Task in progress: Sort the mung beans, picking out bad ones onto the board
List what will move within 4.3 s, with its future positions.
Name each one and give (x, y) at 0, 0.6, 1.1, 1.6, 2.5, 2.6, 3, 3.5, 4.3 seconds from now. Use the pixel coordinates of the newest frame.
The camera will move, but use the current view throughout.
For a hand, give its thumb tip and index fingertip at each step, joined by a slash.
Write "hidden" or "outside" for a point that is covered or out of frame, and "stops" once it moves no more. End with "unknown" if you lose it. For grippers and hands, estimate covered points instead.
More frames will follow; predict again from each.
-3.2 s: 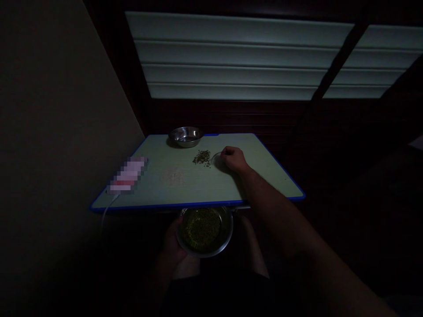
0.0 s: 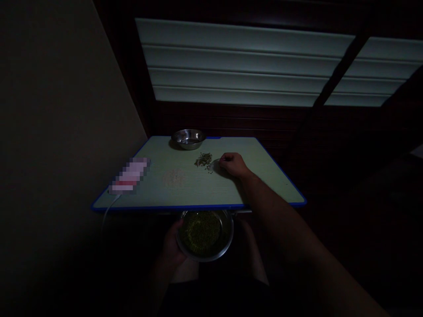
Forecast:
clear plastic scraper: (215, 165) (217, 164) (213, 165) (212, 165) (202, 174) (202, 176) (201, 184) (211, 183) (197, 196)
right hand: (221, 163)/(220, 164) (222, 163)/(220, 164) (219, 163)/(218, 165) (216, 164)/(215, 166) (208, 171)/(210, 172) (208, 173)/(210, 174) (208, 183)/(210, 183) (220, 188)/(217, 180) (208, 200)/(198, 190)

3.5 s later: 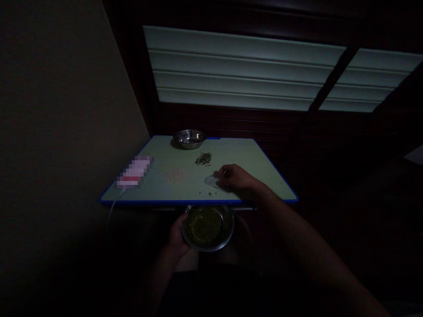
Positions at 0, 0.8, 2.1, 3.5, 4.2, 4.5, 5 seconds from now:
clear plastic scraper: (211, 180) (198, 192) (220, 160) (212, 163) stops
right hand: (219, 185)/(216, 178) (208, 196)/(199, 187) (225, 158)/(225, 159) (217, 162)/(216, 162) stops

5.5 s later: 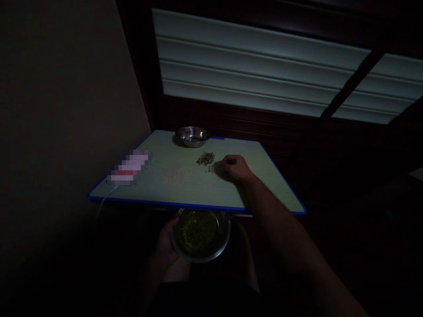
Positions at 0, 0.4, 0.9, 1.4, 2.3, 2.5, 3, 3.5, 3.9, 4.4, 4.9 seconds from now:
clear plastic scraper: (216, 166) (215, 166) (211, 166) (215, 165) (207, 164) (204, 166) (204, 171) (209, 175) (202, 184) (197, 193) (195, 197)
right hand: (221, 165)/(222, 167) (219, 164)/(219, 166) (216, 165)/(216, 167) (218, 163)/(217, 166) (212, 163)/(212, 165) (209, 165)/(209, 166) (212, 170)/(210, 169) (215, 177)/(216, 173) (209, 186)/(208, 180) (205, 195)/(203, 188) (204, 199)/(202, 192)

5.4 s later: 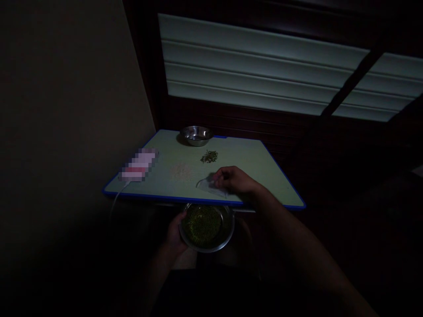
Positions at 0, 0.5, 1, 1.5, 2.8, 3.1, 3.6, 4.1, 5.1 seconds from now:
clear plastic scraper: (206, 184) (227, 165) (221, 161) (219, 161) (214, 166) (211, 164) (200, 163) (193, 164) (221, 157)
right hand: (214, 186)/(214, 180) (232, 168)/(233, 165) (224, 165)/(226, 162) (220, 166)/(222, 163) (216, 169)/(219, 167) (213, 169)/(216, 167) (206, 168)/(207, 167) (198, 168)/(202, 167) (224, 160)/(225, 155)

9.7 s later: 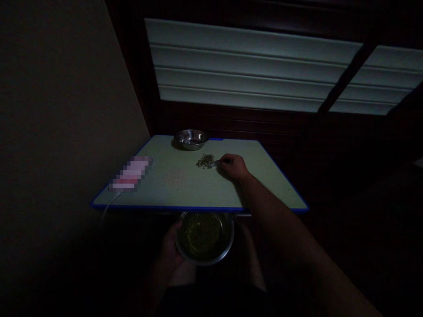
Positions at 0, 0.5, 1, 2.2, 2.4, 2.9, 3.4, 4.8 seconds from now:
clear plastic scraper: (215, 163) (214, 164) (209, 170) (206, 178) (204, 182) (198, 195) (195, 200) (220, 158)
right hand: (221, 163)/(218, 163) (219, 165)/(216, 165) (216, 167)/(215, 169) (212, 179)/(214, 174) (211, 184)/(213, 179) (206, 195)/(209, 190) (204, 202)/(206, 195) (226, 161)/(225, 159)

